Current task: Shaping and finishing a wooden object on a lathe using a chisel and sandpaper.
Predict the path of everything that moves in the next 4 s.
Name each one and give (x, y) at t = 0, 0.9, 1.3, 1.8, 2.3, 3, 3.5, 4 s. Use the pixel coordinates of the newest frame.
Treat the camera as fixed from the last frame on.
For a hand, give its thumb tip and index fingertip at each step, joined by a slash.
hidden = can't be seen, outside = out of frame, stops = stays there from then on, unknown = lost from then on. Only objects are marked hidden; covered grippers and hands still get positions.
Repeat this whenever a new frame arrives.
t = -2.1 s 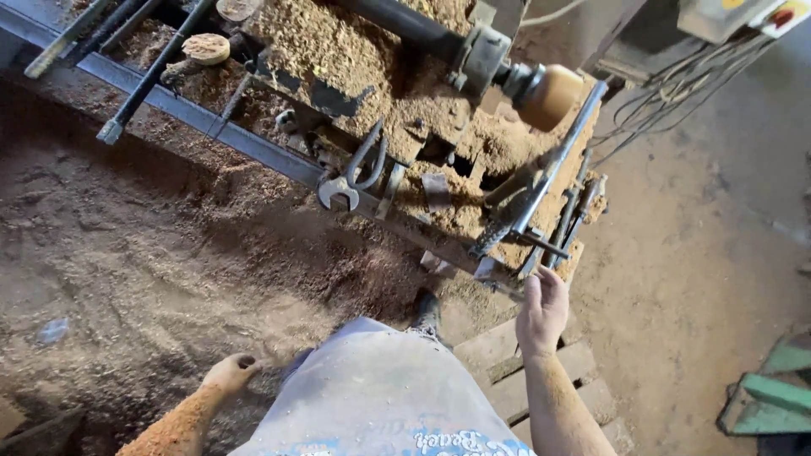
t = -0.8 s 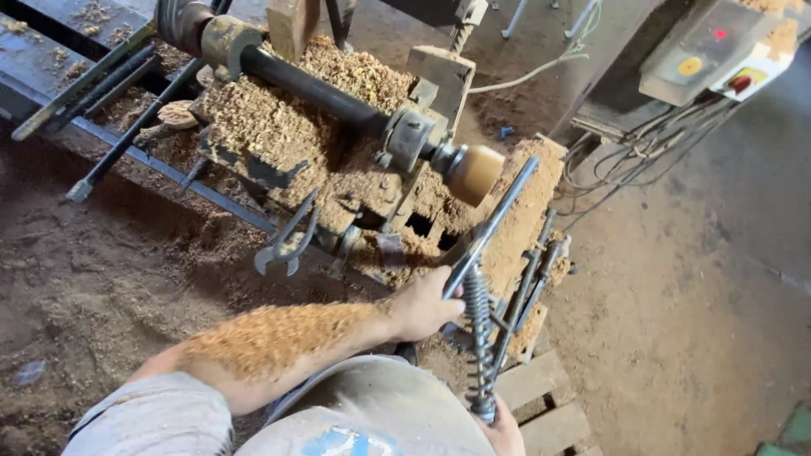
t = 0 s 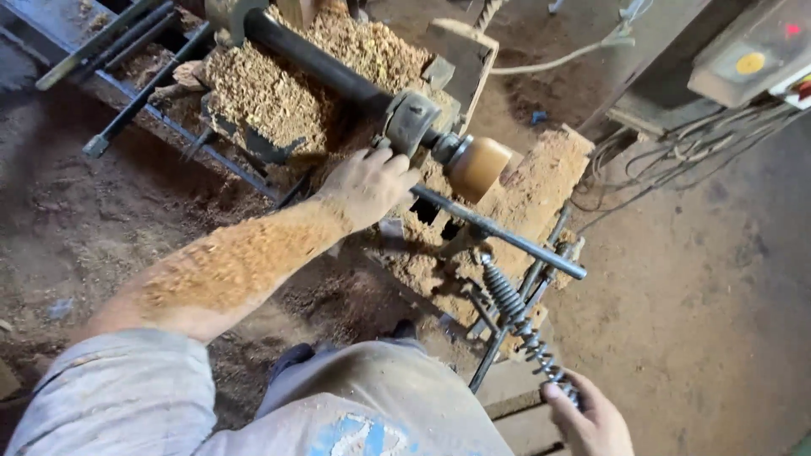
steel T-shaped tool rest: (494, 231) (496, 226) (484, 211) stops
coil spring lever handle: (526, 332) (435, 310) (444, 278) stops
left hand: (410, 198)/(410, 181) (399, 189)/(396, 176) (376, 203)/(385, 186) (260, 290)/(253, 261) (285, 213)/(274, 188) (249, 245)/(270, 239) (252, 254)/(273, 251) (186, 244)/(209, 248)
right hand: (546, 379)/(545, 382) (374, 352)/(391, 349) (406, 355)/(416, 322) (450, 182)/(481, 130) (460, 157)/(471, 134) (483, 142)/(474, 140) (461, 176)/(479, 136) (476, 160)/(478, 139)

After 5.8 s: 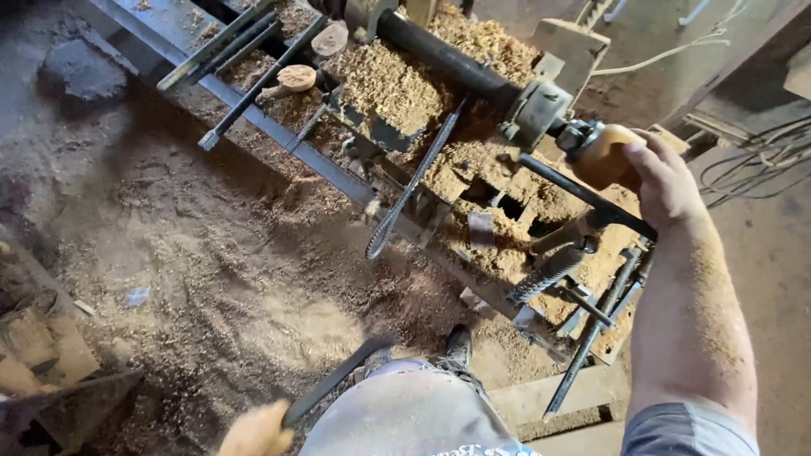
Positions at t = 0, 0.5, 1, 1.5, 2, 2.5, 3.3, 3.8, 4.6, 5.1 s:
large open-end wrench: (317, 393) (445, 205) (541, 226) (579, 221) (592, 229) (580, 239) (524, 228) (368, 259) (324, 272) (385, 196)
left hand: (292, 420)/(288, 413) (373, 251)/(380, 216) (507, 284)/(508, 277) (583, 251)/(563, 214) (546, 326)/(562, 318) (489, 315)/(518, 281) (491, 292)/(505, 266) (332, 378)/(343, 316) (303, 333)/(303, 283) (374, 223)/(370, 194)
right hand: (628, 148)/(617, 133) (642, 147)/(636, 134) (641, 146)/(638, 134) (636, 151)/(648, 129) (493, 286)/(494, 290) (530, 299)/(518, 313) (509, 329)/(513, 298) (619, 159)/(615, 150) (652, 147)/(626, 135) (645, 149)/(652, 128)

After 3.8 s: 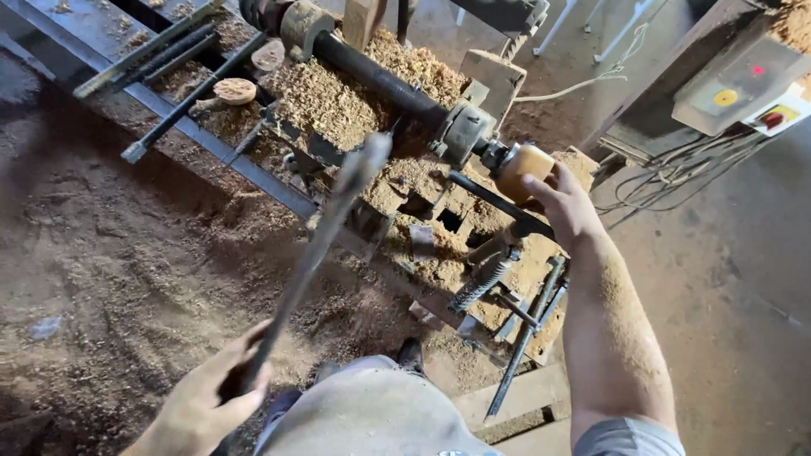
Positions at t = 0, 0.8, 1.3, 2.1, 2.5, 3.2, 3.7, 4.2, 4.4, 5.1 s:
large open-end wrench: (304, 269) (263, 285) (326, 207) (310, 220) stops
left hand: (264, 392)/(277, 327) (236, 349)/(237, 297) (314, 234)/(310, 205) (468, 231)/(462, 228) (517, 162)/(500, 191) (503, 174)/(502, 191) (510, 160)/(504, 180) (507, 163)/(505, 179) (504, 167)/(503, 183) (502, 174)/(506, 183)
right hand: (531, 173)/(530, 166) (558, 163)/(540, 153) (553, 165)/(560, 148) (567, 143)/(547, 153) (559, 169)/(584, 134) (567, 154)/(551, 150) (568, 157)/(563, 153) (566, 162)/(576, 139) (570, 161)/(560, 149) (570, 167)/(597, 135)

